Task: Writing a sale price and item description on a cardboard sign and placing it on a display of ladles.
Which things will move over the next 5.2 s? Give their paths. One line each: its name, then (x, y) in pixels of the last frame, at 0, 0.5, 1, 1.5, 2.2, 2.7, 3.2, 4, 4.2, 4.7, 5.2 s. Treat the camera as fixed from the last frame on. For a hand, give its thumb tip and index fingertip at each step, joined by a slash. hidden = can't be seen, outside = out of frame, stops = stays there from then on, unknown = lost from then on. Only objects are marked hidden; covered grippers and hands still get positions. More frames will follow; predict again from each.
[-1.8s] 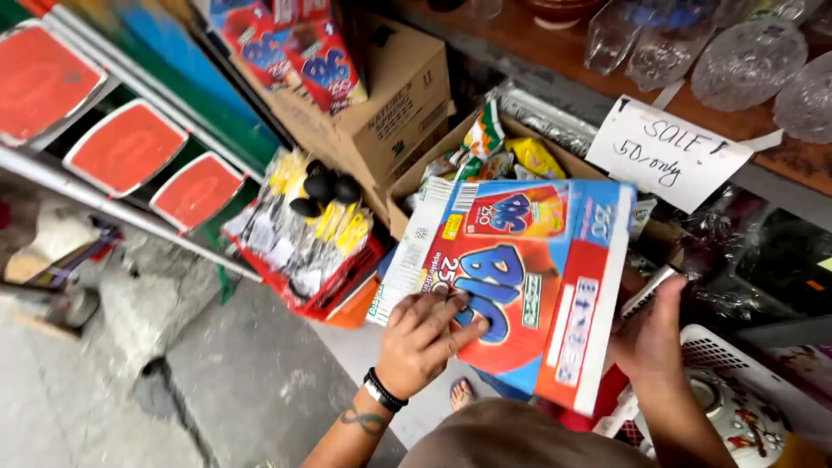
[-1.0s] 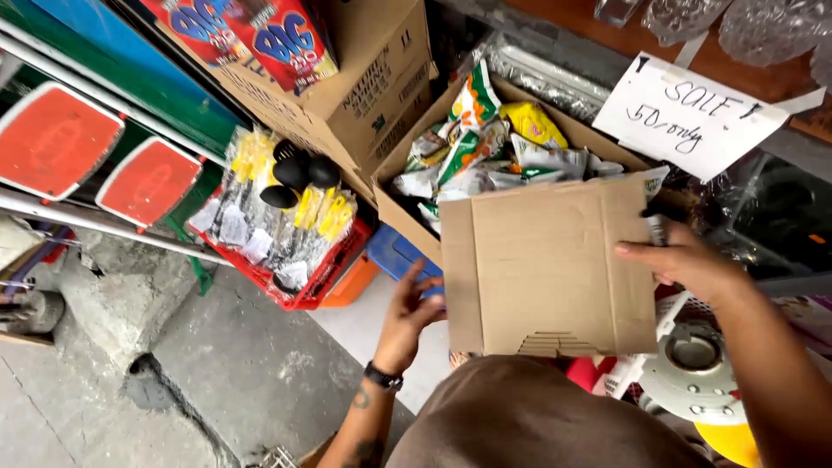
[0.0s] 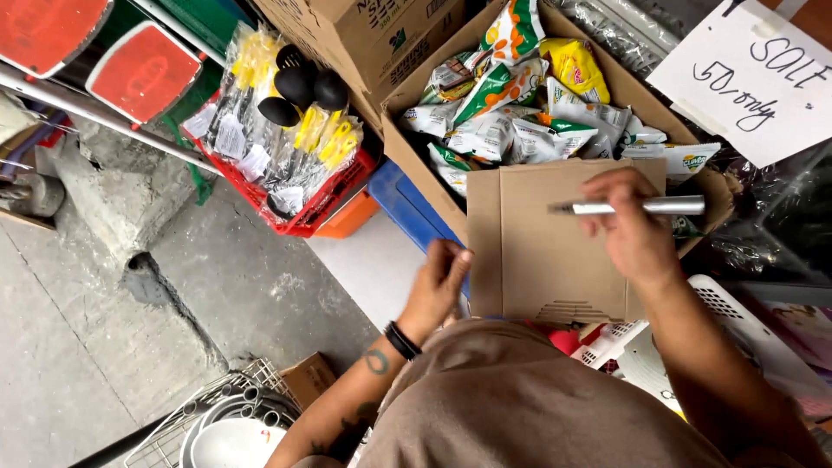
silver marker with black tip: (628, 207) (566, 192) (550, 191) (550, 196) (567, 196) (570, 196) (567, 197) (582, 199) (589, 190) (590, 195) (595, 189)
left hand: (463, 252)/(458, 254) (497, 238)/(492, 230) (495, 247)/(491, 230) (489, 246)/(485, 230) (498, 183)/(505, 181) (491, 183)/(507, 176) stops
right hand: (623, 188)/(586, 184) (536, 189)/(535, 179) (523, 187)/(521, 182) (523, 192)/(518, 183) (543, 194)/(540, 183) (543, 188)/(540, 185) (541, 188)/(539, 185) (558, 194)/(557, 196) (567, 181)/(567, 185) (567, 188)/(564, 189) (573, 181)/(570, 180)

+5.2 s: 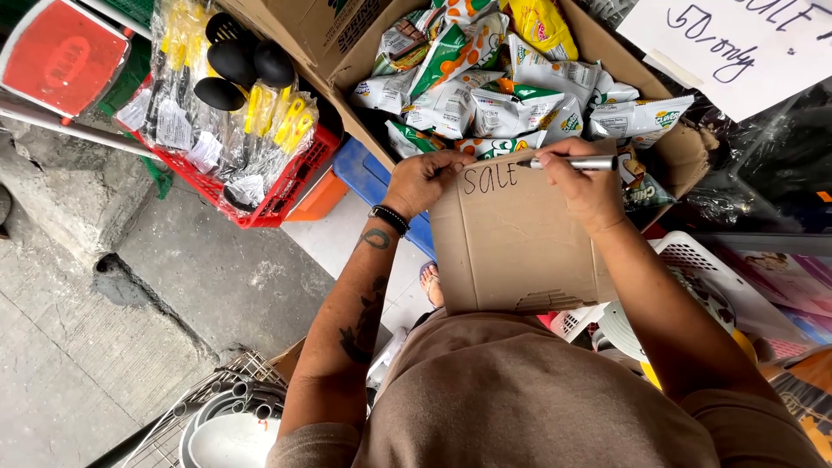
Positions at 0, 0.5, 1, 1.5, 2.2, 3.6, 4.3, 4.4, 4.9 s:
silver marker with black tip: (568, 162) (582, 166) (584, 165) (587, 165) (585, 166) (582, 167) (583, 166) (581, 168) (586, 182)
right hand: (544, 156)/(541, 154) (557, 156)/(555, 153) (560, 155)/(557, 151) (563, 153)/(560, 150) (563, 156)/(558, 154) (553, 157)/(549, 154) (559, 156)/(556, 155) (557, 160)/(555, 161) (562, 173)/(557, 172)

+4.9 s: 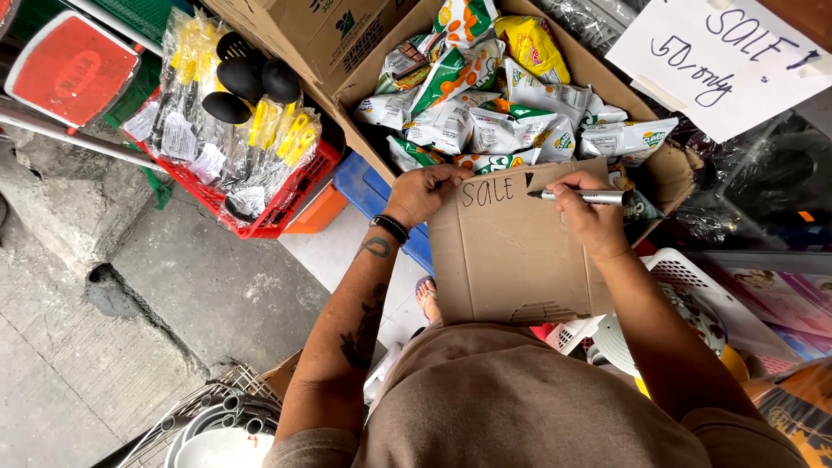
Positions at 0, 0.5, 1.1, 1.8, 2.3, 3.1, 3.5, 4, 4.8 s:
flattened cardboard piece: (523, 243) (523, 243) (528, 236) stops
silver marker with black tip: (578, 196) (573, 195) (579, 190) (529, 233) (536, 229) (536, 223) (523, 228) (532, 228) (520, 232)
left hand: (454, 179)/(470, 172) (454, 179)/(470, 172) (455, 179)/(470, 166) (457, 197)/(473, 166) (467, 204)/(468, 162) (467, 225)/(470, 167) (466, 219)/(470, 168) stops
right hand: (556, 188)/(551, 187) (553, 186)/(548, 184) (563, 184)/(561, 171) (509, 228)/(507, 211) (519, 220)/(509, 214) (509, 217)/(512, 205) (498, 227)/(497, 215) (504, 223)/(504, 215) (497, 230)/(495, 220)

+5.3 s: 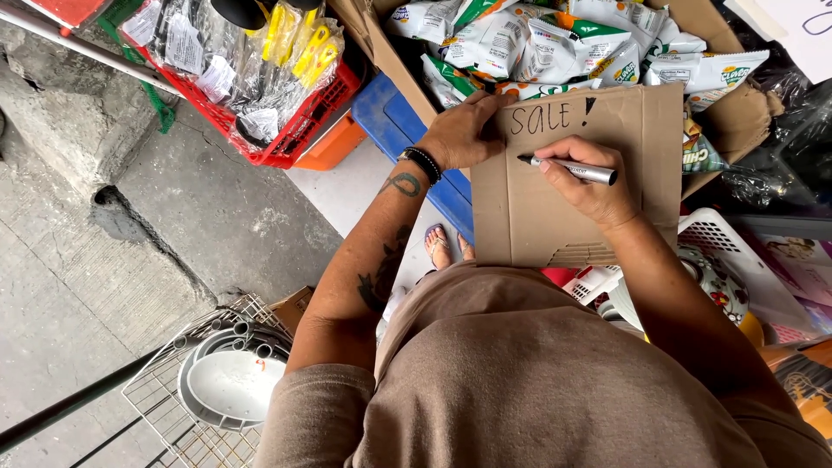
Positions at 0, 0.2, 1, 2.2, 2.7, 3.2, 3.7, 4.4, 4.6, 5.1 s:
silver marker with black tip: (567, 166) (565, 162) (573, 177) (604, 164) (609, 167) (619, 152) (631, 157) (626, 165) (624, 163) (645, 153)
right hand: (545, 164)/(542, 156) (543, 161)/(541, 151) (549, 176)/(545, 168) (578, 161)/(575, 152) (581, 165)/(577, 157) (592, 148)/(590, 139) (606, 158)/(597, 151) (601, 163)/(596, 155) (600, 157)/(596, 149) (622, 147)/(613, 133)

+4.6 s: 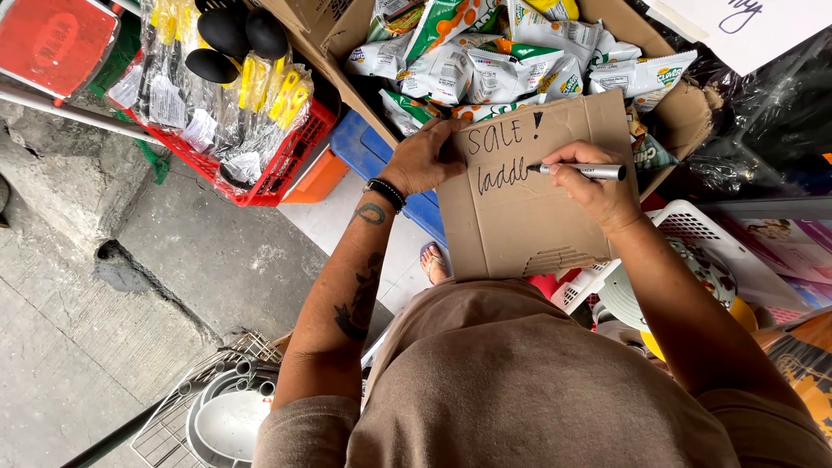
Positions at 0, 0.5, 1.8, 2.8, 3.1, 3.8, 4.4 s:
silver marker with black tip: (576, 170) (594, 160) (604, 181) (579, 206) (556, 208) (544, 239) (563, 211)
right hand: (553, 168)/(549, 160) (571, 156)/(563, 144) (572, 172)/(572, 164) (546, 198)/(541, 194) (528, 199)/(524, 194) (516, 231)/(512, 229) (535, 203)/(532, 197)

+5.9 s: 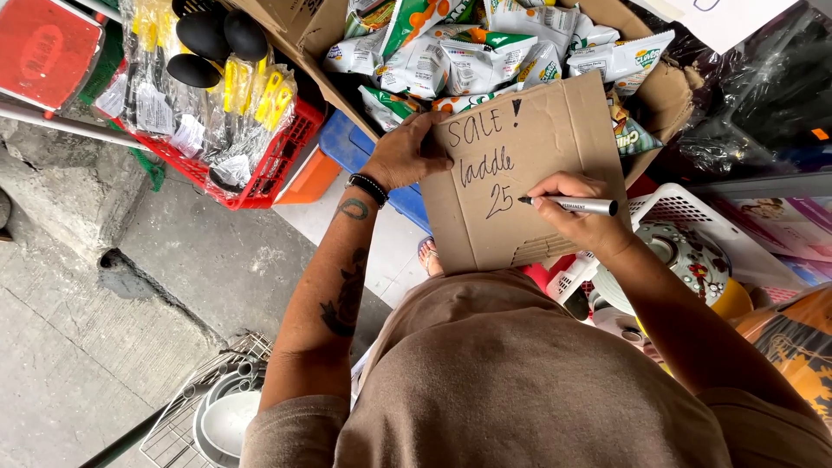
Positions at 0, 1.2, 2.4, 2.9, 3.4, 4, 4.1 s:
silver marker with black tip: (568, 204) (568, 199) (598, 201) (611, 197) (616, 167) (630, 178) (631, 183)
right hand: (539, 199)/(534, 196) (541, 191)/(537, 188) (565, 196)/(562, 191) (580, 194)/(577, 188) (585, 159)/(582, 152) (598, 175)/(592, 167) (596, 179)/(591, 172)

